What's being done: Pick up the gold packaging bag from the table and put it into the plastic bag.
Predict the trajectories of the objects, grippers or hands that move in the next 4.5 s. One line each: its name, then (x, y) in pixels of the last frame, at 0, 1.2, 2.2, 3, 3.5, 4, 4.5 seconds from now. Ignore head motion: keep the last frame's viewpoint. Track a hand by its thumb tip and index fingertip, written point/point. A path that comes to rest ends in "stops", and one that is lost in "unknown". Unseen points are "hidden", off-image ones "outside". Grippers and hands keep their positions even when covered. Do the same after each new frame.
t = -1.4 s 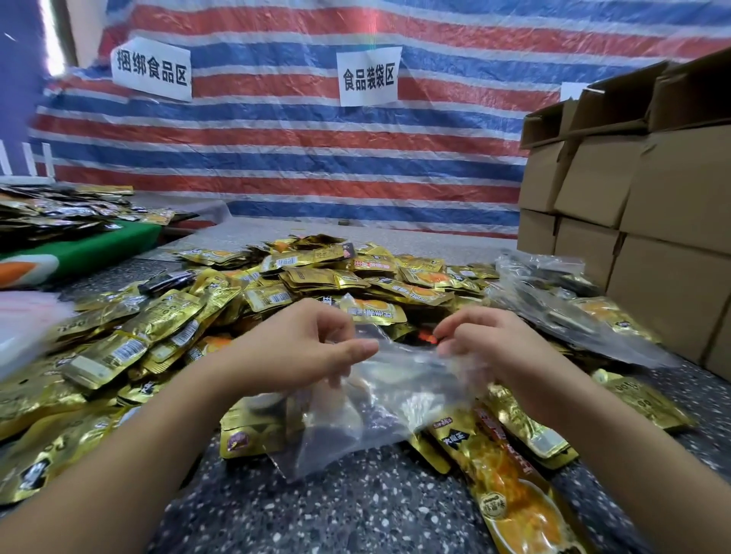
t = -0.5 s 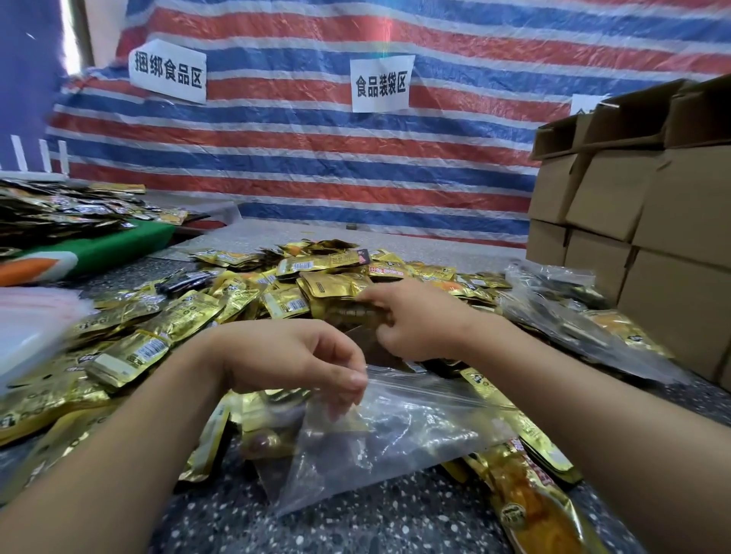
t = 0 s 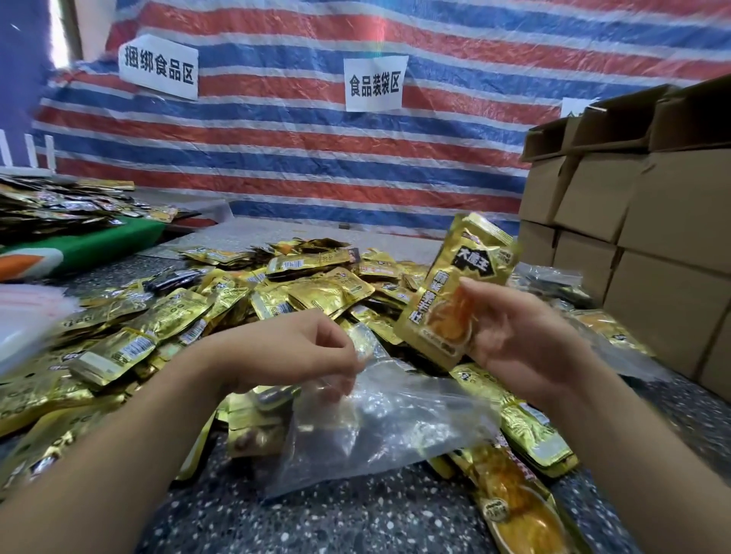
transparent zip bag: (377, 425) (355, 410) (372, 384) (399, 332) (379, 360) (362, 380) (355, 369)
bundle of gold snack packets: (457, 291) (431, 377) (400, 399) (394, 409) (361, 430) (363, 434) (355, 440)
left hand: (376, 360)/(351, 397) (374, 312)/(393, 343) (364, 279)/(387, 317) (349, 257)/(384, 273) (341, 277)/(359, 301) (328, 255)/(338, 288) (319, 256)/(341, 276)
right hand: (460, 287)/(443, 286) (430, 357)/(416, 360) (426, 322)/(422, 341) (429, 240)/(431, 237) (469, 216)/(446, 236) (393, 322)/(400, 285) (408, 302)/(407, 293)

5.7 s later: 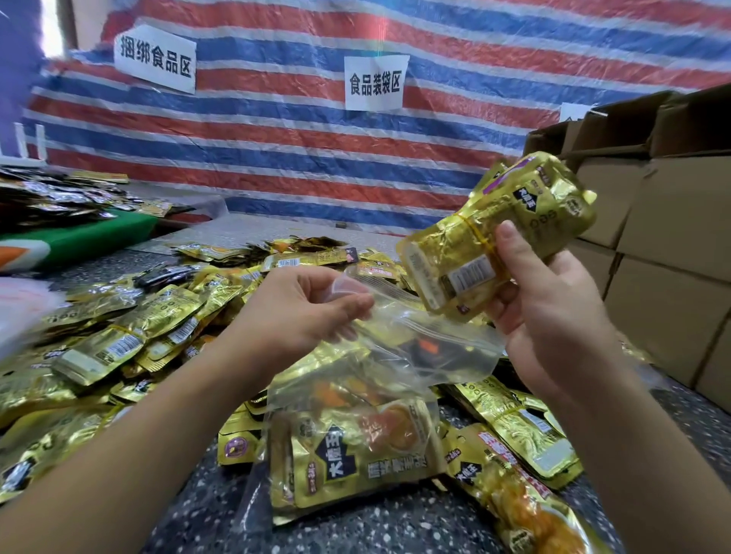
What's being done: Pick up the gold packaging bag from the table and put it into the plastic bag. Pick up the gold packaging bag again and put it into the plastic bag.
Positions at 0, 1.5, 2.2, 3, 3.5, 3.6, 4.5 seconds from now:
transparent zip bag: (360, 394) (362, 418) (359, 423) (357, 426) (359, 438) (361, 427) (378, 400)
bundle of gold snack packets: (356, 455) (368, 483) (367, 497) (362, 502) (352, 514) (356, 503) (381, 479)
bundle of gold snack packets: (497, 234) (421, 343) (414, 371) (388, 374) (374, 400) (372, 396) (373, 385)
left hand: (374, 298)/(381, 296) (378, 288)/(391, 334) (382, 291)/(385, 338) (357, 275)/(361, 323) (357, 276)/(378, 323) (340, 258)/(375, 305) (333, 274)/(359, 298)
right hand: (506, 225)/(491, 219) (423, 315)/(414, 232) (409, 310)/(377, 297) (384, 325)/(373, 303) (363, 332)/(356, 325) (391, 300)/(395, 286) (445, 318)/(436, 307)

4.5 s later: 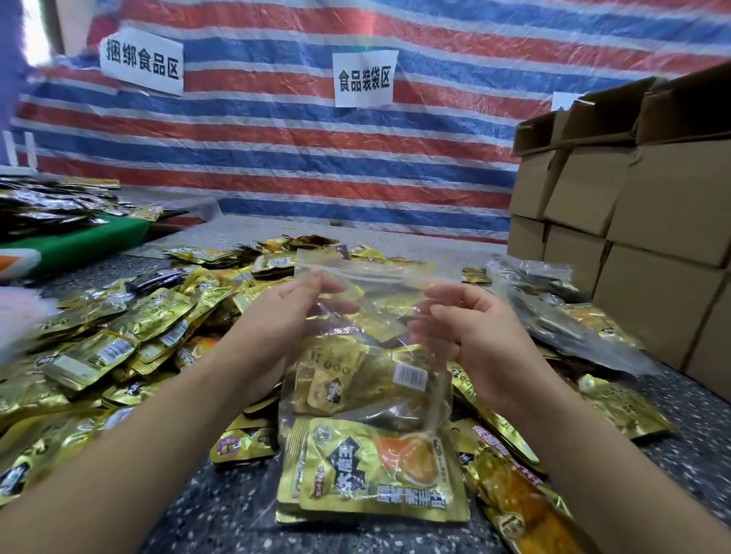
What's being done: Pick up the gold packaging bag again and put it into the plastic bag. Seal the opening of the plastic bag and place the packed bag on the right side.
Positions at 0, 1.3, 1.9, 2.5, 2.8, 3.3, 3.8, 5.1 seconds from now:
transparent zip bag: (368, 394) (338, 403) (342, 410) (344, 411) (344, 408) (348, 406) (356, 407) (411, 344)
bundle of gold snack packets: (372, 471) (362, 485) (363, 490) (362, 492) (363, 493) (365, 494) (365, 495) (398, 406)
bundle of gold snack packets: (363, 379) (355, 394) (358, 396) (357, 404) (356, 400) (357, 401) (362, 402) (409, 317)
left hand: (319, 272)/(346, 294) (314, 272)/(329, 284) (316, 277)/(327, 287) (322, 270)/(328, 297) (322, 268)/(328, 297) (316, 266)/(326, 293) (315, 266)/(325, 293) (272, 240)/(302, 258)
right hand: (433, 311)/(423, 301) (324, 274)/(337, 289) (325, 278)/(332, 290) (339, 286)/(353, 299) (371, 295)/(386, 310) (429, 307)/(438, 321) (440, 308)/(452, 323) (436, 359)/(415, 342)

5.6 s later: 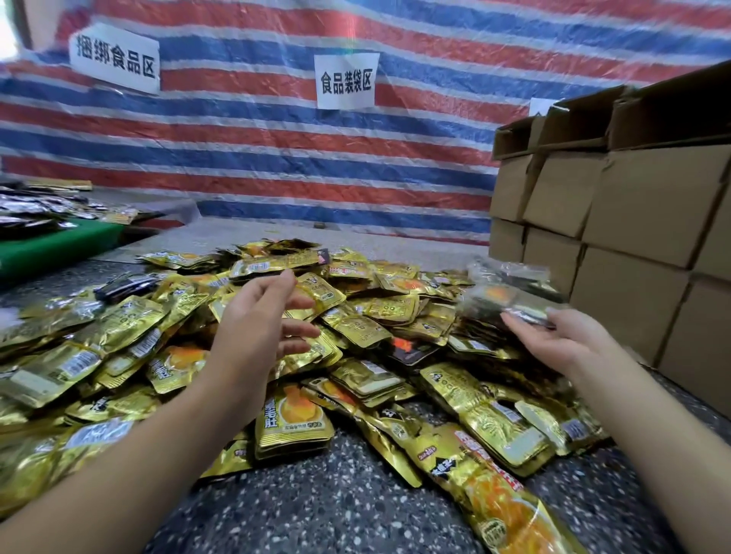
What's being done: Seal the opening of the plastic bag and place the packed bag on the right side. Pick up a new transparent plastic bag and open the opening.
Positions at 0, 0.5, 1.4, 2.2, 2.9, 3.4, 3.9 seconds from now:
transparent zip bag: (543, 314) (535, 332) stops
transparent zip bag with red line: hidden hidden hidden hidden (266, 326) (325, 381) (350, 355)
left hand: (283, 268)/(299, 280) (305, 294)/(316, 301) (294, 275)/(286, 321) outside (303, 269)/(317, 262) (379, 347)/(396, 338) (426, 395)/(422, 336)
right hand: (540, 308)/(513, 311) (521, 301)/(487, 305) (412, 336)/(416, 358) (377, 358)/(419, 397) (383, 343)/(402, 394) (423, 310)/(403, 356) (424, 319)/(418, 341)

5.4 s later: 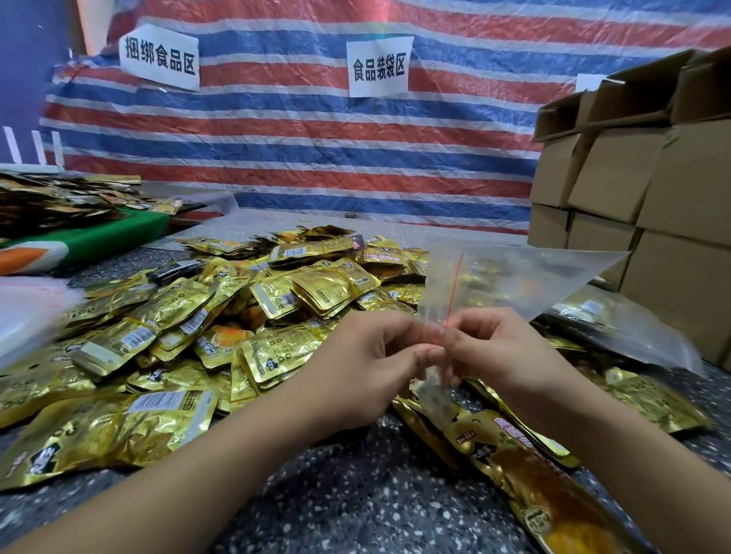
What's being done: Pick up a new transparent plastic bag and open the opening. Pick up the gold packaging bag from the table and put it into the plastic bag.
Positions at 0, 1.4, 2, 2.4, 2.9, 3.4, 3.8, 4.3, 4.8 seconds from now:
transparent zip bag with red line: (497, 297) (479, 345) (390, 419) (367, 422) (362, 426) (378, 432) (387, 432) (388, 421) (383, 432)
bundle of gold snack packets: (335, 286) (335, 286) (335, 286) (335, 286) (320, 279) (423, 257) (406, 328) (419, 336) (396, 388)
left hand: (439, 350)/(450, 374) (416, 299)/(408, 330) (366, 285)/(330, 335) (328, 312)/(305, 345) (330, 320)/(318, 339) (346, 332)/(339, 346) (353, 322)/(350, 337) (370, 330)/(390, 350) (378, 324)/(389, 353)
right hand: (428, 332)/(432, 363) (509, 276)/(515, 273) (450, 330)/(446, 351) (400, 279)/(382, 263) (336, 290)/(312, 266) (444, 249)/(422, 240) (411, 329)/(405, 296) (419, 328)/(404, 294) (381, 363)/(377, 343)

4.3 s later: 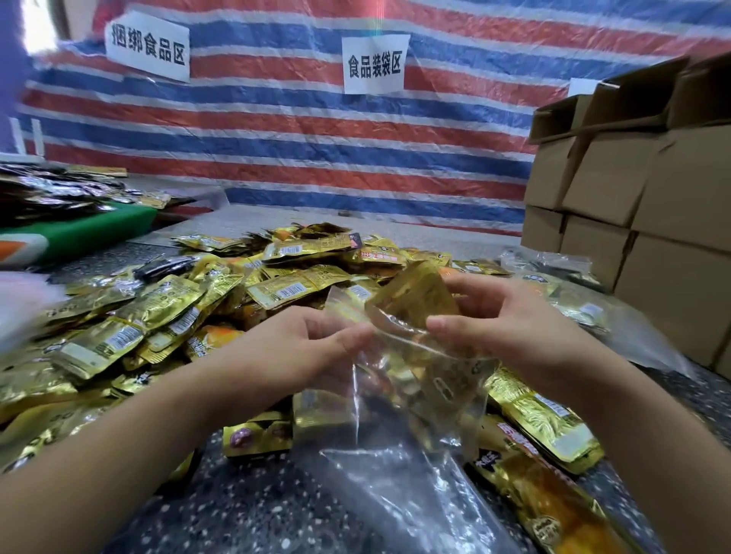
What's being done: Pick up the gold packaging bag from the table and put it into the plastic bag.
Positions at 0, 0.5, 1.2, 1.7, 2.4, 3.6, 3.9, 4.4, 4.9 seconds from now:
transparent zip bag with red line: (394, 428) (387, 440) (407, 391) (431, 393) (379, 420) (375, 431) (381, 431) (387, 428) (378, 429)
bundle of gold snack packets: (432, 340) (407, 395) (418, 419) (453, 469) (440, 522) (426, 513) (429, 515) (435, 519) (434, 520)
bundle of gold snack packets: (363, 294) (363, 294) hidden hidden hidden (359, 292) (391, 285) (474, 243) (436, 314)
left hand: (375, 333)/(394, 353) (383, 326)/(393, 357) (385, 374)/(397, 371) (394, 341)/(427, 386) (351, 300)/(371, 324) (359, 318)/(378, 345) (361, 321)/(377, 346) (367, 323)/(379, 344) (356, 311)/(379, 344)
right hand: (426, 331)/(409, 295) (385, 367)/(380, 346) (437, 300)/(434, 298) (461, 260)/(464, 260) (424, 323)/(414, 327) (366, 309)/(392, 309) (389, 311)/(399, 306) (494, 252)/(480, 228) (449, 307)/(426, 271)

